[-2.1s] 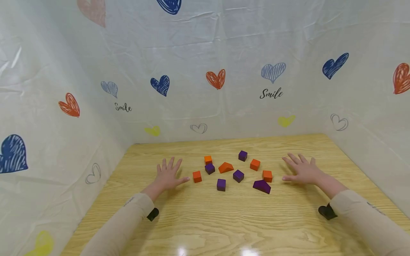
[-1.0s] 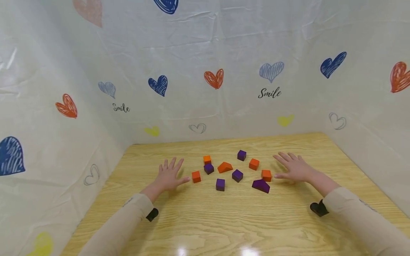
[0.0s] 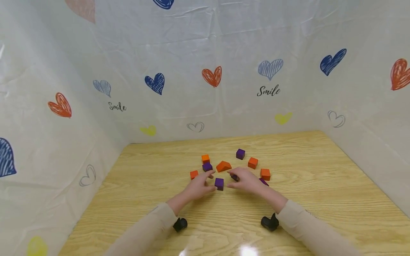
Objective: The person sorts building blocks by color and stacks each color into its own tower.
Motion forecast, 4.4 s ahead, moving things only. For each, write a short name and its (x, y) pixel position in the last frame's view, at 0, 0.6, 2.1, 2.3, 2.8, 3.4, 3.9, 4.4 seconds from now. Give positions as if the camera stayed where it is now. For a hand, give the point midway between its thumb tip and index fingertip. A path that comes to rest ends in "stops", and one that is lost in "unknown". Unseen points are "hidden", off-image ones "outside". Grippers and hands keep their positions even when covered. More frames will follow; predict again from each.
right hand: (226, 181) (219, 186) (219, 184) (219, 184) (219, 184) (227, 175) (237, 173) (235, 175)

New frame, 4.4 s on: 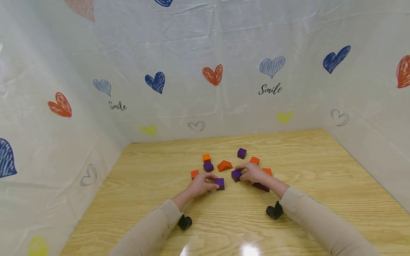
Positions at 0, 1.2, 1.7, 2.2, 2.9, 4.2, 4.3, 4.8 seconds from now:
purple cube block: (236, 175) (231, 183) stops
right hand: (237, 175) (231, 184) (228, 185) (228, 185) (228, 184) (231, 167) (234, 159) (242, 149)

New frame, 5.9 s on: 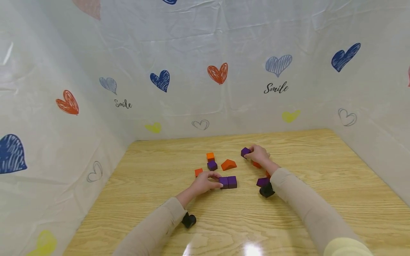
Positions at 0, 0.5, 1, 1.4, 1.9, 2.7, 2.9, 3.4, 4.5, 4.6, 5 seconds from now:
purple cube block: (245, 153) (245, 151) (241, 155) (233, 167) (225, 176) stops
right hand: (246, 154) (245, 152) (242, 155) (233, 168) (226, 178) stops

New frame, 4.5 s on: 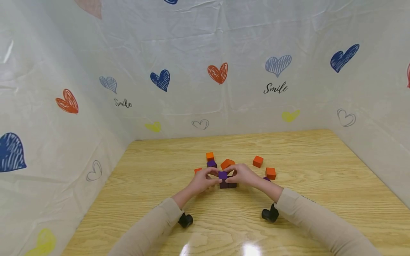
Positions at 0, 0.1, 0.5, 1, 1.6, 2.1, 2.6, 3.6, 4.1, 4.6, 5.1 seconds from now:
purple cube block: (223, 177) (223, 177) (223, 177) (223, 177) (223, 177) (226, 175) (231, 176) stops
purple cube block: (211, 164) (211, 164) (211, 164) (211, 164) (211, 164) (211, 164) (211, 164) (211, 164) (212, 167) (212, 167) (217, 172)
left hand: (220, 178) (220, 178) (220, 178) (220, 178) (220, 178) (223, 176) (228, 177) (208, 160) (209, 168) (209, 168) (215, 173)
right hand: (223, 178) (223, 178) (223, 178) (227, 179) (232, 182) stops

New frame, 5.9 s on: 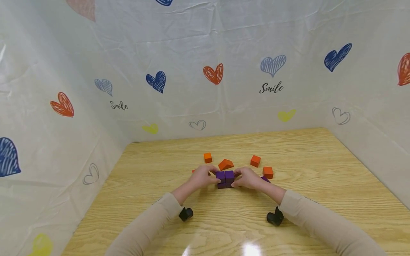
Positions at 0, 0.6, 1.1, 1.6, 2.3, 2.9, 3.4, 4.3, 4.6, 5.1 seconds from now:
purple triangular block: (265, 179) (265, 179) (265, 179) (265, 179) (265, 179) (265, 179) (261, 187) (262, 188) (261, 186) (250, 175)
right hand: (230, 183) (230, 183) (230, 183) (230, 183) (245, 168) (260, 180) (261, 189) (263, 192) (263, 189) (252, 177)

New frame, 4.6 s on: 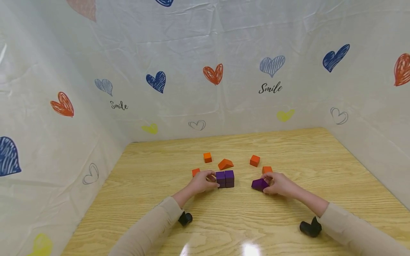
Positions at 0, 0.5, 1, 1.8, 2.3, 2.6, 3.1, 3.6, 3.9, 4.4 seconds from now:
purple triangular block: (260, 185) (250, 174) (235, 169) (224, 172) stops
left hand: (217, 182) (217, 183) (217, 182) (217, 183) (217, 183) (217, 182) (217, 183) (217, 182) (212, 179) (222, 157)
right hand: (262, 188) (252, 176) (237, 171) (226, 174) (225, 173) (225, 173) (225, 174) (230, 167) (249, 157) (273, 156)

